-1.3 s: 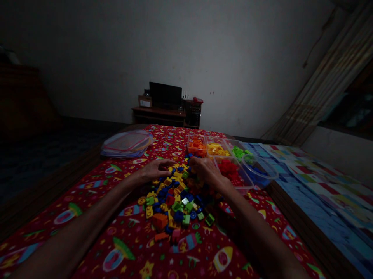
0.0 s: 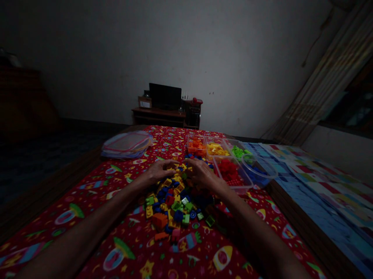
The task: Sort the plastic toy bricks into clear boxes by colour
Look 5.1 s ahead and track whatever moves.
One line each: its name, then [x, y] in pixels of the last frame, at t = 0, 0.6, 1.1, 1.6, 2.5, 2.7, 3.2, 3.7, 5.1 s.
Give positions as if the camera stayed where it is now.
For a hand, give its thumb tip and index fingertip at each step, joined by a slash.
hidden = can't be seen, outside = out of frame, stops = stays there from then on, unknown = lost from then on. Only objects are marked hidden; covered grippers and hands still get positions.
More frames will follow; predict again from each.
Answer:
pile of mixed toy bricks: [177, 200] [181, 196] [181, 196] [181, 196] [181, 196] [181, 196] [186, 198] [188, 199] [182, 196]
left hand: [179, 172]/[180, 165] [179, 173]/[182, 163] [175, 172]/[178, 165] [174, 170]/[178, 168] [175, 165]/[178, 165] [185, 174]/[187, 171] [182, 179]/[190, 175] [191, 186]/[203, 179] [185, 167]/[184, 168]
right hand: [188, 173]/[182, 165] [182, 177]/[183, 179] [193, 168]/[192, 170] [215, 139]/[216, 139] [211, 165]/[206, 162] [212, 168]/[208, 168] [210, 169]/[205, 168] unknown

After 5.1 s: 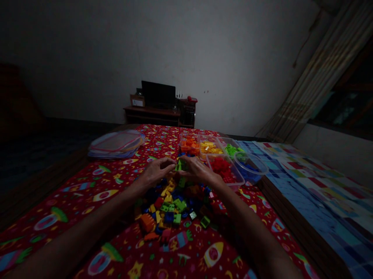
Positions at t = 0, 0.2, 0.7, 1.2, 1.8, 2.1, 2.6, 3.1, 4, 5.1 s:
pile of mixed toy bricks: [175, 199] [175, 199] [175, 199] [175, 199] [175, 199] [170, 196] [172, 197] [170, 190] [169, 199] [169, 201]
green toy brick: [180, 166] [197, 154] [234, 132] hidden hidden hidden hidden hidden hidden hidden
large orange toy brick: [146, 223] [146, 223] [146, 223] [146, 223] [146, 223] [146, 223] [146, 223] [148, 219] [118, 247] [118, 247]
left hand: [176, 166]/[176, 167] [164, 160]/[165, 161] [147, 165]/[151, 166] [148, 165]/[151, 165] [147, 166]/[152, 166] [147, 166]/[152, 166] [158, 157]/[162, 157] [207, 231]/[212, 227] [171, 173]/[175, 169] [174, 178]/[179, 176]
right hand: [179, 172]/[179, 166] [194, 159]/[194, 151] [231, 135]/[234, 135] [228, 144]/[231, 150] [226, 208]/[221, 196] [204, 200]/[200, 192] [197, 168]/[190, 163] [206, 168]/[198, 166] [184, 183]/[179, 174] [188, 178]/[182, 170]

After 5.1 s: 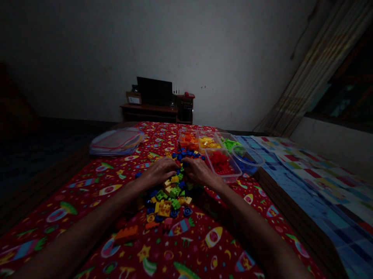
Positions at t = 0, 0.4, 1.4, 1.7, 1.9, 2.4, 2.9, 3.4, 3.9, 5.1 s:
pile of mixed toy bricks: [170, 191] [170, 191] [170, 191] [170, 191] [170, 191] [170, 191] [170, 191] [176, 186] [170, 178] [167, 178]
blue toy brick: hidden hidden hidden hidden hidden [182, 167] [237, 139] hidden hidden hidden
left hand: [174, 172]/[179, 170] [177, 169]/[180, 164] [158, 190]/[164, 187] [167, 170]/[168, 170] [172, 168]/[173, 163] [181, 166]/[177, 160] [175, 156]/[174, 157] [188, 178]/[193, 174] [192, 192]/[195, 190] [160, 161]/[163, 160]
right hand: [188, 171]/[181, 164] [184, 169]/[181, 165] [188, 163]/[185, 163] [187, 163]/[184, 163] [185, 166]/[180, 163] [179, 172]/[176, 166] [232, 141]/[231, 139] [227, 143]/[224, 142] [201, 158]/[199, 163] [168, 187]/[163, 182]

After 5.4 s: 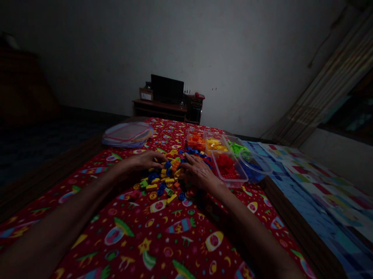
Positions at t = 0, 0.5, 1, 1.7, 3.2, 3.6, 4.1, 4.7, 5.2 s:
pile of mixed toy bricks: [172, 177] [180, 179] stops
blue toy brick: hidden hidden hidden hidden [190, 165] [202, 156] [254, 148] hidden hidden
left hand: [163, 167]/[166, 164] [163, 169]/[167, 165] [166, 161]/[169, 154] [186, 160]/[184, 152] [190, 166]/[188, 156] [169, 158]/[173, 155] [167, 164]/[171, 161] [168, 167]/[172, 165] [173, 162]/[172, 161]
right hand: [183, 175]/[180, 168] [195, 167]/[193, 165] [201, 160]/[195, 158] [186, 168]/[182, 159] [188, 173]/[182, 163] [196, 161]/[197, 157] [252, 149]/[250, 147] [237, 143]/[232, 143] [191, 171]/[188, 170]

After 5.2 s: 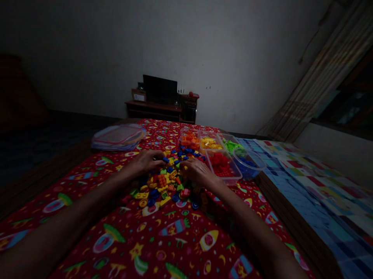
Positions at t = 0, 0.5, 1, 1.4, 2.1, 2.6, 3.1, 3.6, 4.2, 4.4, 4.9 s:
blue toy brick: [166, 160] [174, 163] [181, 164] [195, 155] hidden hidden hidden hidden hidden hidden hidden
yellow toy brick: hidden hidden hidden hidden hidden hidden hidden hidden [182, 158] [187, 162] [206, 147]
left hand: [166, 163]/[165, 162] [177, 164]/[176, 163] [178, 167]/[176, 157] [176, 162]/[176, 158] [174, 166]/[177, 161] [137, 195]/[141, 167] [174, 176]/[170, 155] [179, 160]/[178, 157] [184, 157]/[182, 151] [186, 158]/[183, 149] [180, 149]/[179, 148]
right hand: [184, 172]/[182, 171] [178, 174]/[172, 155] [181, 169]/[176, 164] [195, 159]/[189, 155] [235, 143]/[232, 141] [187, 171]/[185, 172] [190, 167]/[190, 172] [191, 165]/[186, 163] [191, 164]/[188, 160] [186, 166]/[183, 159] [204, 148]/[203, 148]

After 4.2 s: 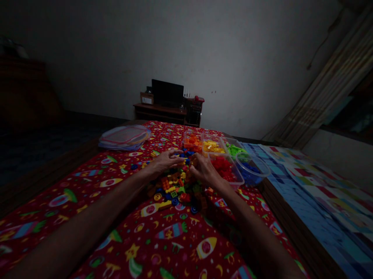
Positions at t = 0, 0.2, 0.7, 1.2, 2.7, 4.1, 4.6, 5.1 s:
yellow toy brick: [184, 160] [189, 164] [208, 149] hidden hidden hidden hidden hidden
left hand: [185, 159]/[184, 153] [187, 160]/[185, 151] [181, 150]/[181, 150] [175, 164]/[176, 164] [179, 163]/[183, 152] [182, 181]/[186, 182] stops
right hand: [192, 166]/[190, 163] [188, 168]/[184, 161] [206, 150]/[205, 151] [197, 149]/[196, 154] [181, 167]/[177, 163] [222, 144]/[217, 142] [216, 158]/[216, 160] [216, 158]/[217, 160]

